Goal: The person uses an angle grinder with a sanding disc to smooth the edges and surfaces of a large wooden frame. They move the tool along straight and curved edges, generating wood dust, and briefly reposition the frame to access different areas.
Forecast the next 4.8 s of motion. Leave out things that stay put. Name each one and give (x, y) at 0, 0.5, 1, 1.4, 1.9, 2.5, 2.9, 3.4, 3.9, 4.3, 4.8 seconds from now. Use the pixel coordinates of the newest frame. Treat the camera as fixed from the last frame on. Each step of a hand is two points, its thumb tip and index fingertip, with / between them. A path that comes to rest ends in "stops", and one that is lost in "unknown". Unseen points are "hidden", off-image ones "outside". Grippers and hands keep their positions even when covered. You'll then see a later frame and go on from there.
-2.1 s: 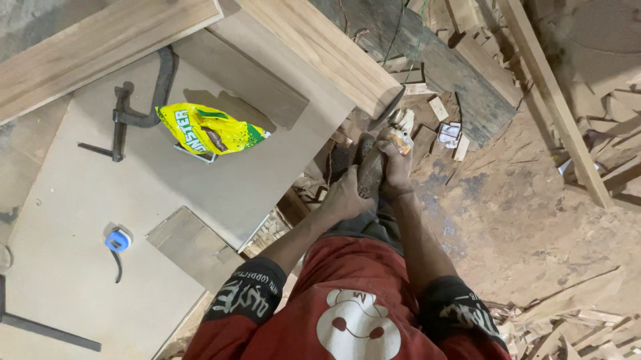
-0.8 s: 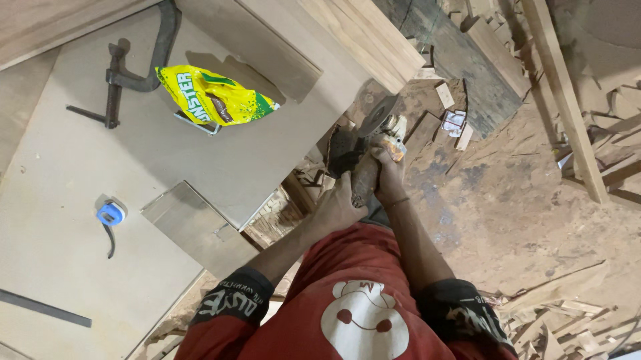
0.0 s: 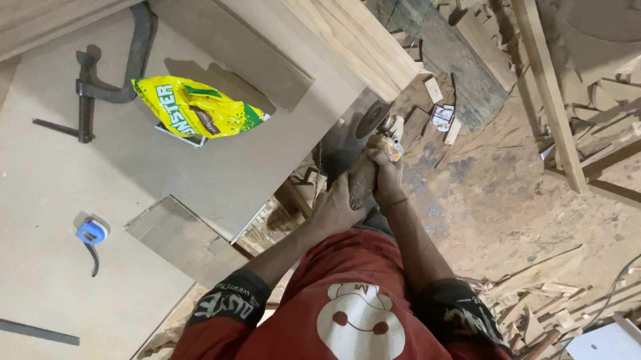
orange angle grinder with sanding disc: (375, 152) (386, 137) (372, 146) (373, 156) (374, 150) (376, 143) (376, 140) (382, 145) (374, 156) stops
left hand: (366, 209)/(342, 169) (373, 195)/(352, 155) (361, 207)/(340, 166) (362, 213)/(340, 171) (362, 210)/(342, 167) (367, 202)/(344, 160) (367, 198)/(345, 155) (369, 202)/(350, 162) (364, 217)/(340, 175) stops
right hand: (372, 152)/(374, 141) (384, 135)/(386, 125) (368, 149)/(372, 137) (372, 154)/(374, 144) (370, 150)/(375, 139) (374, 143)/(380, 132) (372, 140)/(378, 129) (381, 145)/(381, 137) (371, 158)/(372, 147) stops

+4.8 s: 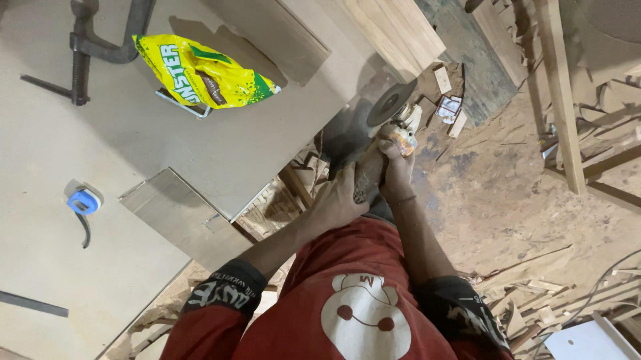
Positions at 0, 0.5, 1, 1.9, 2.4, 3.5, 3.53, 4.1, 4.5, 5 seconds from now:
orange angle grinder with sanding disc: (386, 143) (392, 135) (399, 125) (385, 136) (407, 118) (387, 125) (384, 128) (393, 118) (370, 141) (385, 142)
left hand: (366, 204)/(350, 161) (375, 197)/(357, 153) (381, 187)/(363, 142) (373, 195)/(355, 148) (384, 180)/(367, 134) (369, 184)/(352, 139) (366, 188)/(348, 143) (375, 178)/(357, 133) (356, 201)/(337, 155) (367, 200)/(351, 156)
right hand: (383, 144)/(385, 133) (389, 139)/(392, 125) (397, 127)/(398, 116) (383, 136)/(391, 124) (406, 118)/(405, 109) (385, 124)/(393, 113) (380, 128)/(389, 117) (391, 117)/(394, 108) (365, 140)/(378, 130) (384, 140)/(385, 132)

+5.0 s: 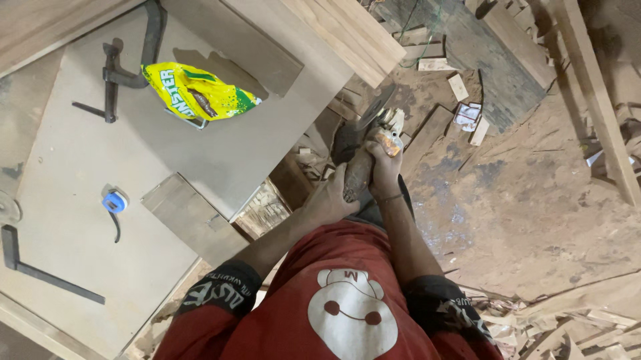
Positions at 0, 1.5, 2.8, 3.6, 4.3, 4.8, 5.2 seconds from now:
orange angle grinder with sanding disc: (373, 147) (382, 123) (363, 149) (522, 131) (506, 129) (403, 160) (384, 144)
left hand: (357, 204)/(342, 162) (365, 183)/(348, 143) (350, 207)/(333, 166) (466, 195)/(453, 156) (519, 201)/(490, 169) (413, 159)/(403, 152) (394, 140)/(381, 134)
right hand: (370, 145)/(371, 136) (378, 121)/(384, 111) (360, 147)/(365, 137) (513, 129)/(531, 117) (493, 162)/(490, 138) (412, 197)/(421, 164) (387, 176)/(391, 160)

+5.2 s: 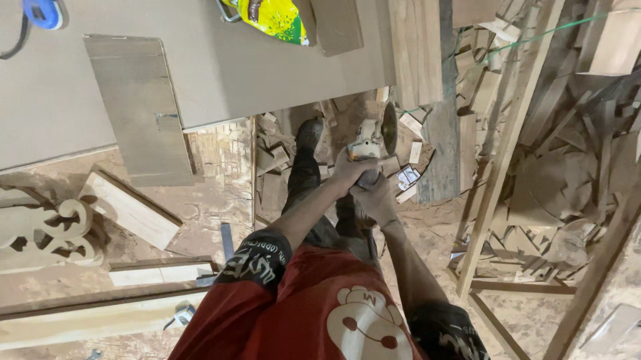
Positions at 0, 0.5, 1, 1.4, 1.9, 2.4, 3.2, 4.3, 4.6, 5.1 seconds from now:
orange angle grinder with sanding disc: (367, 160) (374, 148) (377, 146) (376, 165) (437, 192) (544, 148) outside outside outside (352, 119)
left hand: (378, 162)/(368, 151) (388, 149)/(384, 142) (385, 147)/(380, 138) (386, 169)/(383, 163) (433, 216)/(421, 189) (507, 230)/(488, 190) (382, 66)/(380, 78) (298, 133)/(296, 160) (454, 74)/(410, 78) (428, 95)/(400, 116)
right hand: (352, 186)/(361, 176) (361, 175)/(369, 170) (364, 174)/(374, 171) (362, 193)/(370, 184) (416, 221)/(419, 206) (512, 182)/(531, 150) outside outside outside (368, 135)/(360, 130)

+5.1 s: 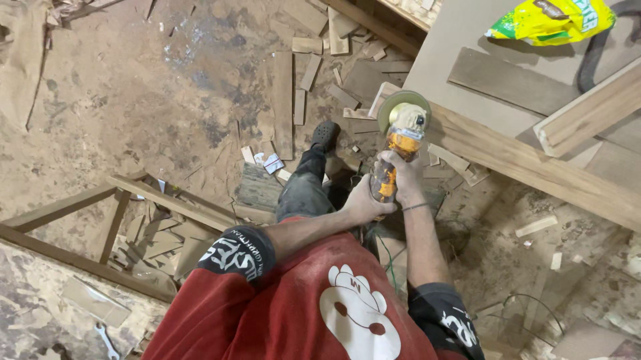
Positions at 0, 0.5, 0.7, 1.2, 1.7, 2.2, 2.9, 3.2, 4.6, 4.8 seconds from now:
orange angle grinder with sanding disc: (401, 146) (411, 140) (386, 129) (460, 169) (394, 159) (464, 184) (479, 185) (436, 166) (522, 281) (516, 285)
long loose wooden plank: (599, 102) (599, 102) (599, 102) (599, 102) (599, 102) (599, 102) (599, 102) (599, 102) (599, 102) outside
left hand: (395, 209)/(379, 184) (396, 199)/(383, 173) (385, 190)/(370, 168) (424, 218)/(416, 188) (392, 218)/(383, 195) (435, 235)/(424, 205) (451, 237)/(437, 205) (414, 225)/(402, 196) (517, 136)/(503, 112) (532, 125)/(522, 133)
right hand: (384, 155)/(387, 150) (397, 143)/(398, 141) (371, 136)/(374, 135) (445, 163)/(444, 162) (379, 167)/(382, 160) (451, 183)/(451, 181) (467, 182)/(464, 180) (420, 171)/(422, 165) (529, 280)/(522, 267) (527, 287)/(524, 277)

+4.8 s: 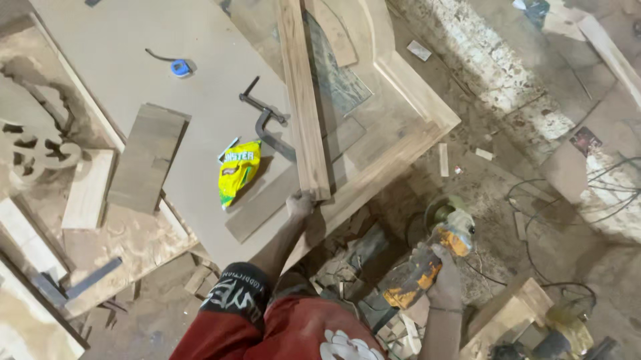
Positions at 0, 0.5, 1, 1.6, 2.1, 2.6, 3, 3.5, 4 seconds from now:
orange angle grinder with sanding disc: (434, 256) (442, 242) (404, 191) (360, 197) (307, 261) (385, 194) (344, 226) (350, 230) (426, 162)
long loose wooden plank: (299, 85) (281, 100) (287, 166) stops
left hand: (311, 185)/(316, 190) (284, 182)/(283, 183) (383, 242)/(370, 227) (402, 229)/(376, 230) (357, 268)/(336, 272) (422, 226)/(394, 227) (387, 251)/(361, 247) (397, 245)/(373, 245) (461, 192)/(430, 195)
right hand: (436, 250)/(430, 244) (443, 237)/(435, 232) (400, 190)/(391, 190) (358, 214)/(356, 206) (311, 280)/(310, 271) (381, 208)/(380, 202) (343, 242)/(343, 233) (353, 246)/(351, 239) (421, 173)/(420, 171)

